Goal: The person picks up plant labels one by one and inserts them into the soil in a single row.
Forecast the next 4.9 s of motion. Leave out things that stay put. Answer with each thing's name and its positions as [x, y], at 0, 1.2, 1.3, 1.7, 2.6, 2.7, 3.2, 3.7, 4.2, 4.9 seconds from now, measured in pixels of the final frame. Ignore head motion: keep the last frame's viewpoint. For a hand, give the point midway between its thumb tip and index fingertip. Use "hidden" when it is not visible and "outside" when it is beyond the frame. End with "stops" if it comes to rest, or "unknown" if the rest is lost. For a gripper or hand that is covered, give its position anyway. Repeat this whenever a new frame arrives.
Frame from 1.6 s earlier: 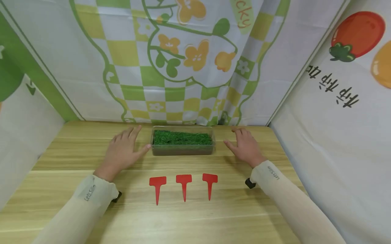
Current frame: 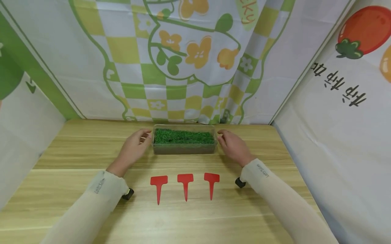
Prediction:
left hand: [148, 132] [152, 134] [152, 135] [152, 136] [152, 139] stops
right hand: [212, 135] [209, 134] [209, 134] [209, 135] [210, 138] [210, 138] [211, 139] [210, 139] [211, 156] [200, 181]

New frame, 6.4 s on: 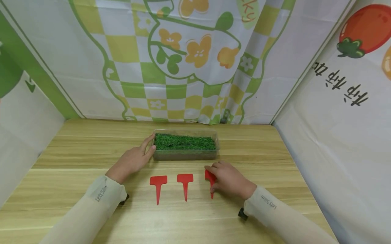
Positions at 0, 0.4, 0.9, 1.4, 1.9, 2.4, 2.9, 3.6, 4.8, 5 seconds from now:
red T-shaped plant label: [212, 179] [213, 177] [213, 171] [214, 158] [212, 147] [213, 137] [214, 134] [210, 137] [207, 140] [207, 140]
right hand: [202, 178] [204, 170] [206, 164] [208, 152] [208, 141] [208, 131] [208, 129] [205, 132] [202, 135] [202, 135]

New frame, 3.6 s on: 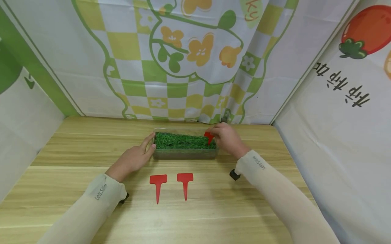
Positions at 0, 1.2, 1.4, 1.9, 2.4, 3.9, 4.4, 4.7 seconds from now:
right hand: [205, 132] [203, 134] [202, 134] [203, 131] [206, 134] [179, 180] [175, 185] [175, 187]

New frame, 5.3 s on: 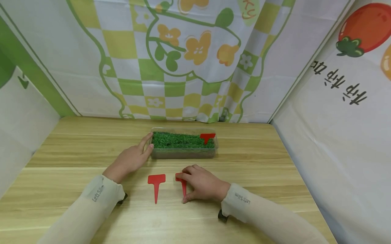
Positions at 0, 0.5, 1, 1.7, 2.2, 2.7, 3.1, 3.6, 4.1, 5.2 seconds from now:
red T-shaped plant label: [183, 182] [183, 181] [184, 181] [184, 180] [184, 177] [184, 176] [186, 170] [188, 158] [191, 144] [192, 135]
right hand: [173, 187] [173, 185] [173, 183] [175, 184] [175, 178] [177, 168] [179, 163] [184, 151] [188, 138] [188, 130]

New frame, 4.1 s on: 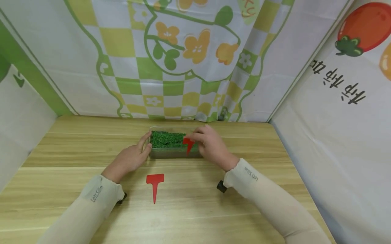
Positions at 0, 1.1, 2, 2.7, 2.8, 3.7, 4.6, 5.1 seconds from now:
red T-shaped plant label: [189, 144] [190, 135] [189, 135] stops
right hand: [187, 137] [187, 130] [185, 131] [183, 133] [182, 133] [181, 132] [187, 131] [170, 164]

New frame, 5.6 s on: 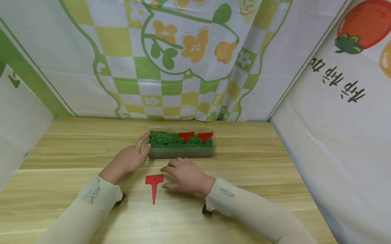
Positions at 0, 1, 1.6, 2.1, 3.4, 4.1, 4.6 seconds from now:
red T-shaped plant label: [154, 184] [154, 184] [152, 183] [156, 184] [164, 166] [165, 140] [166, 135]
right hand: [158, 177] [145, 186] [145, 188] [147, 187] [157, 159] [160, 134] [160, 129]

